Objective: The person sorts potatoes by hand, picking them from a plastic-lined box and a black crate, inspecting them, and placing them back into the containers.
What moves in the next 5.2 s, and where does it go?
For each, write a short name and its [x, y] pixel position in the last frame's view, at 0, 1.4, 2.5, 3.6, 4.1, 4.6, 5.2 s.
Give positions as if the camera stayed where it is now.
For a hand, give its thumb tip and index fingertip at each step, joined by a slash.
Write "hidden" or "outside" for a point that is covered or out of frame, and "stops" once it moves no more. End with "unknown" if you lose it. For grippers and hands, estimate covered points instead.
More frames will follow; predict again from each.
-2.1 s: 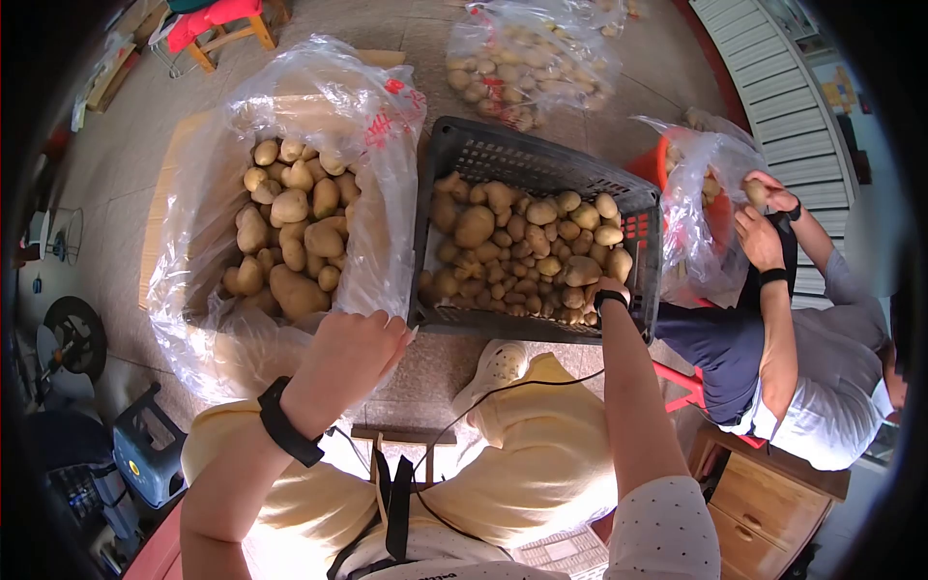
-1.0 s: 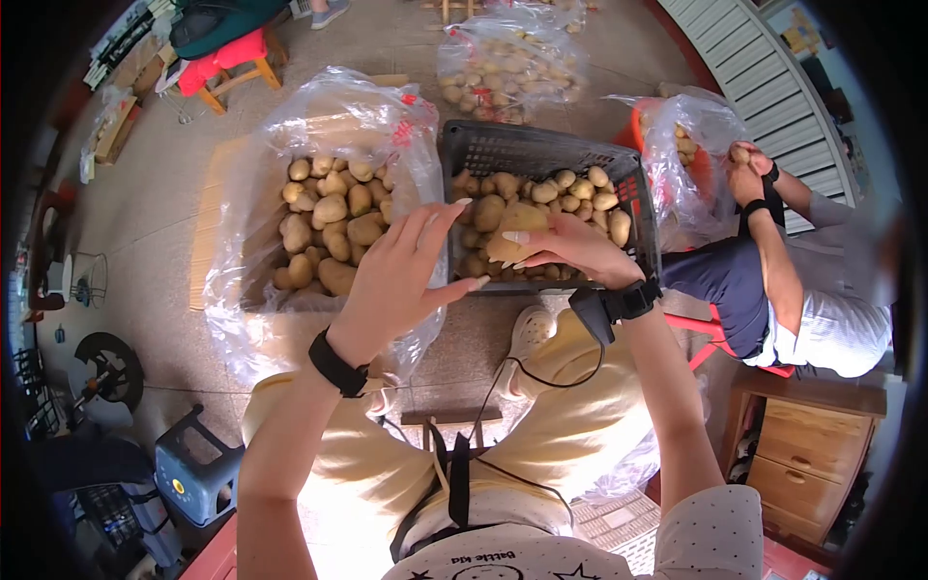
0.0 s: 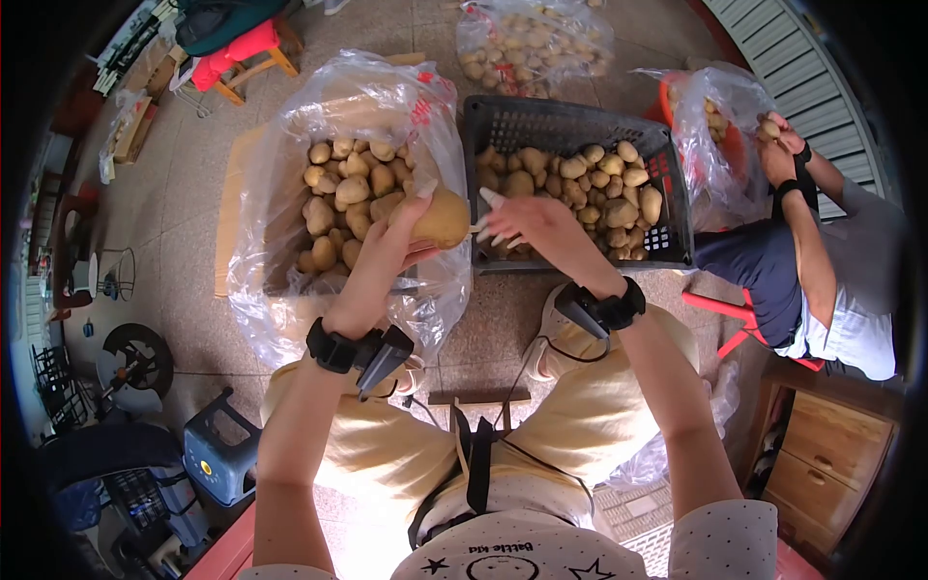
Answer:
large knobbly potato: [439, 217] [472, 209] hidden [393, 163] stops
left hand: [419, 196]/[439, 203] [477, 227]/[464, 196] [428, 212]/[432, 208] [494, 345]/[493, 340] stops
right hand: [498, 207]/[487, 218] [506, 185]/[462, 245] [501, 203]/[486, 232] [591, 212]/[594, 221] [597, 206]/[599, 215] [597, 208]/[602, 219] [599, 215]/[606, 224]

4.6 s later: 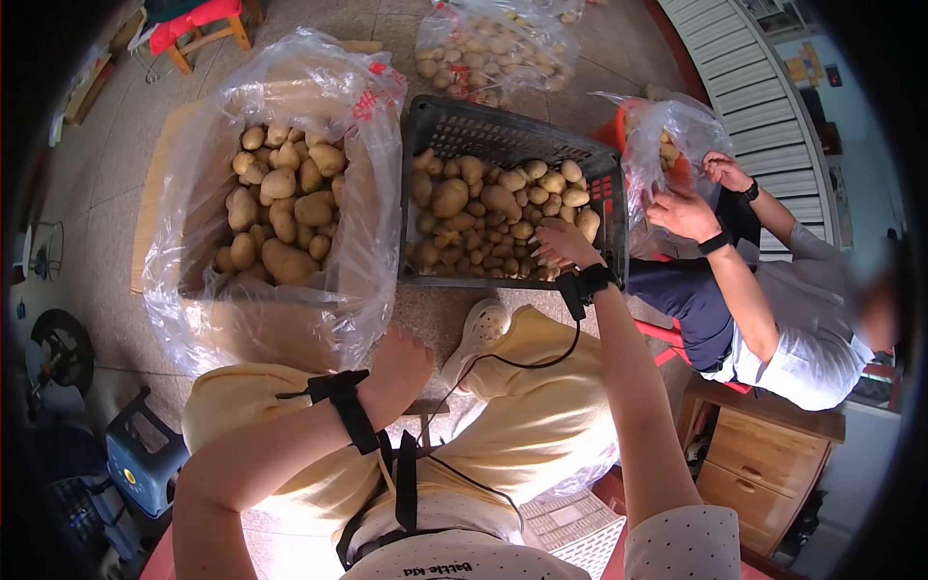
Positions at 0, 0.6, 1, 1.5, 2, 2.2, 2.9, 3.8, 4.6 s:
small oval potato: hidden hidden hidden hidden hidden hidden [507, 238] [416, 209] [415, 212]
left hand: [416, 366]/[415, 360] [414, 367]/[413, 361] [414, 367]/[415, 360] [412, 358]/[412, 352] [411, 356]/[411, 345] [409, 356]/[409, 343] [413, 346]/[411, 338] [419, 254]/[418, 220] [414, 258]/[387, 222]
right hand: [535, 228]/[538, 239] [536, 235]/[541, 244] [535, 248]/[536, 260] [515, 248]/[526, 250] [512, 262]/[518, 255] [509, 260]/[516, 253] [500, 235]/[517, 246] [438, 216]/[409, 238] [447, 214]/[423, 237]

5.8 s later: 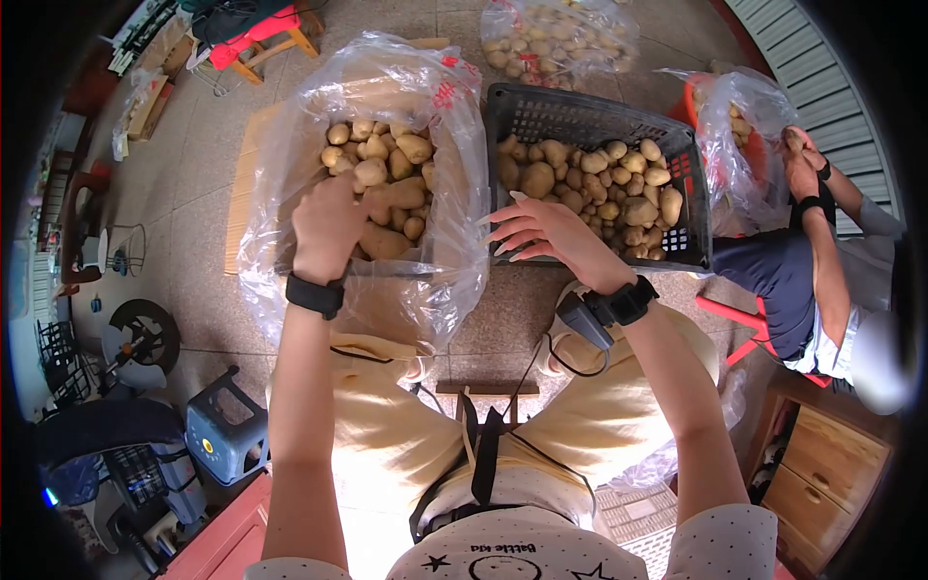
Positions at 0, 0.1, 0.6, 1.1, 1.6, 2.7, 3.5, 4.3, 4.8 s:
large oval potato: hidden hidden hidden hidden hidden hidden [550, 216] [488, 257] [479, 244]
left hand: [368, 199]/[355, 184] [347, 203]/[333, 189] [433, 224]/[419, 214] [482, 248]/[482, 234] [482, 251]/[483, 239] [469, 263]/[474, 241] [471, 256]/[479, 216] [476, 273]/[510, 217] [480, 271]/[492, 213]
right hand: [521, 197]/[494, 222] [521, 197]/[494, 222] [533, 196]/[505, 214] [528, 217]/[531, 229] [630, 190]/[634, 185] [657, 177]/[653, 166] [562, 213]/[561, 218] [501, 234]/[487, 245] [502, 225]/[483, 250]

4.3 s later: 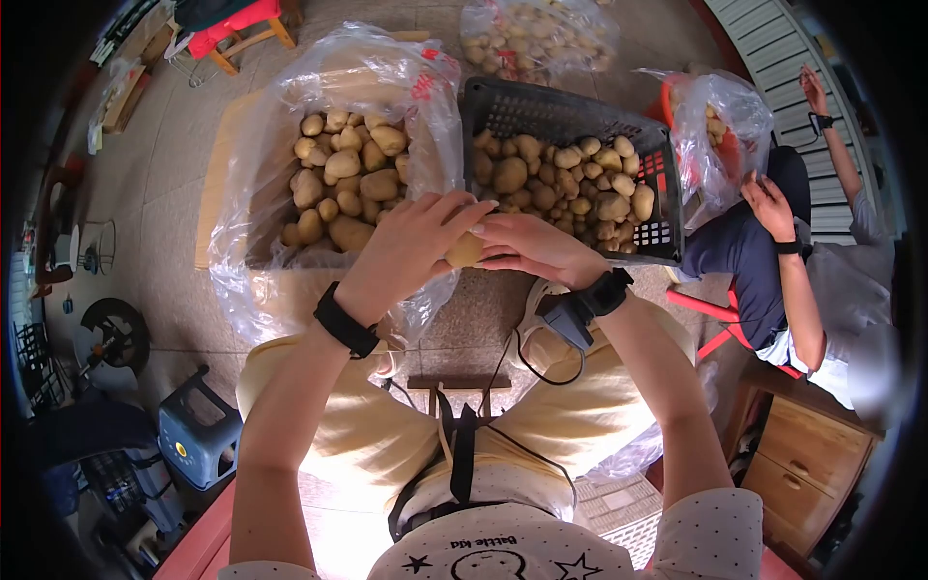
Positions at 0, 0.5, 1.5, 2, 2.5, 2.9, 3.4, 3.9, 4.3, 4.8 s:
large oval potato: [465, 246] [454, 234] [453, 228] [453, 227] [458, 231] [470, 220] [488, 199] [477, 212] [424, 198] [392, 204]
left hand: [453, 263]/[488, 207] [458, 260]/[471, 202] [458, 197]/[465, 216] [453, 194]/[465, 214] [457, 201]/[463, 223] [457, 202]/[472, 226] [446, 207]/[428, 181] [480, 247]/[483, 180] [447, 213]/[430, 210] [380, 191]/[357, 197]
right hand: [479, 223]/[464, 235] [481, 215]/[460, 240] [504, 194]/[481, 201] [469, 245]/[463, 194] [467, 268]/[461, 201] [469, 254]/[462, 207] [515, 175]/[468, 208] [509, 189]/[455, 232] [513, 188]/[461, 246] unknown

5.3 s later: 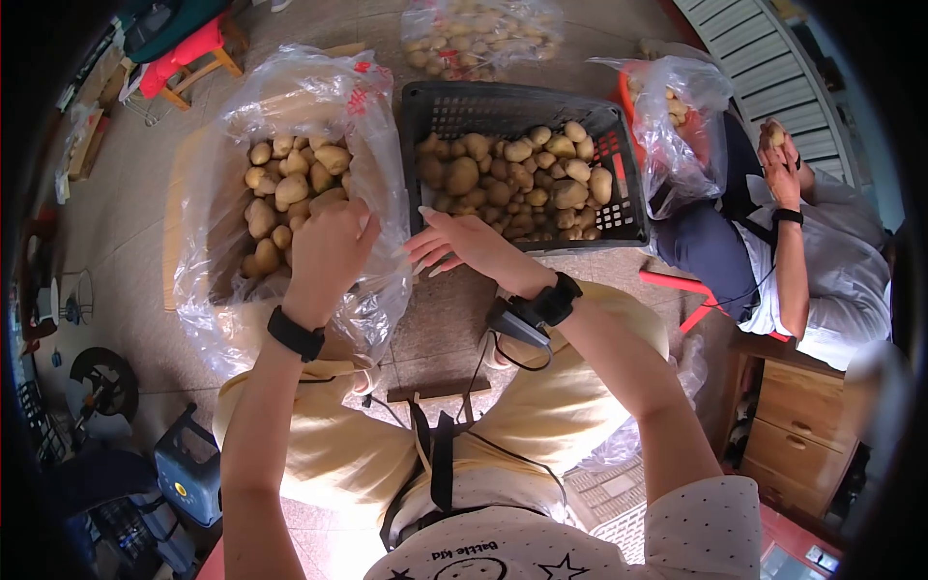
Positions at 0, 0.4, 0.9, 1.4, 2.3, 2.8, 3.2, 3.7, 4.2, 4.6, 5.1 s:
plump oval potato: hidden hidden hidden hidden [485, 172] [423, 195] [405, 185] [386, 212] [402, 226] [417, 207] [409, 206]
left hand: [373, 218]/[358, 225] [406, 227]/[384, 238] [391, 216]/[374, 227] [388, 214]/[372, 226] [386, 221]/[371, 194] [395, 246]/[378, 174] [398, 206]/[389, 184] [384, 220]/[356, 219] [412, 244]/[367, 213] [410, 241]/[389, 191] [410, 230]/[386, 214]
right hand: [428, 212]/[409, 251] [531, 148]/[530, 160] [576, 180]/[594, 157] [568, 183]/[576, 160] [474, 164]/[478, 168] [425, 175]/[392, 210] [427, 177]/[387, 235] [429, 186]/[409, 209] [408, 224]/[402, 236] [433, 188]/[399, 237] [430, 196]/[387, 262]

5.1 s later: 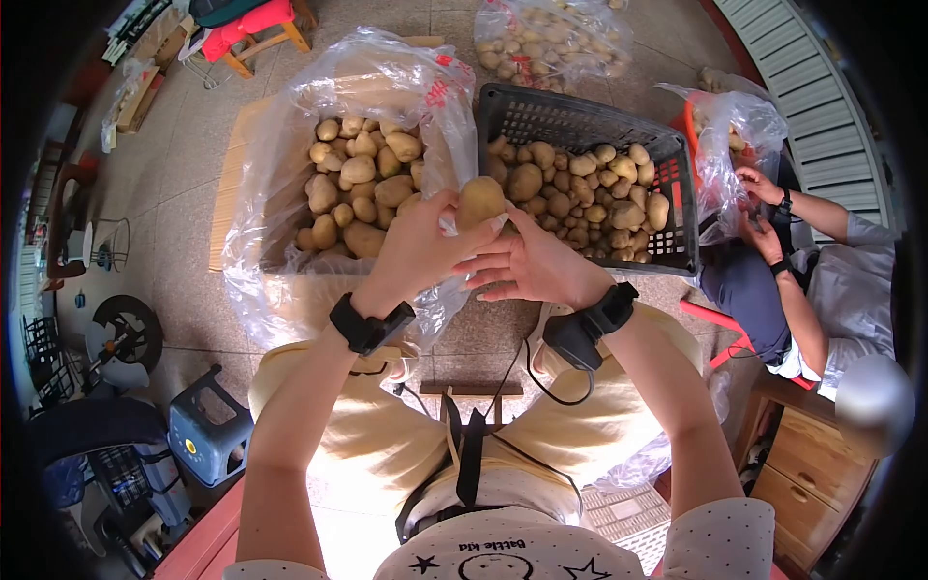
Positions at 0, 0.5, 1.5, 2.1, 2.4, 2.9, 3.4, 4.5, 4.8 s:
plump oval potato: [480, 204] [405, 159] [391, 166] stops
left hand: [493, 229]/[467, 209] [409, 165]/[421, 175] [714, 509]/[741, 517] [718, 475]/[722, 459] [673, 438]/[665, 432] [619, 400]/[622, 382] [598, 394]/[605, 381] [572, 414]/[589, 416] [575, 417]/[595, 422]
right hand: [512, 199]/[461, 256] [507, 204]/[460, 261] [492, 263]/[494, 259] [492, 269]/[489, 265] [489, 273]/[488, 265] [491, 273]/[492, 270] stops

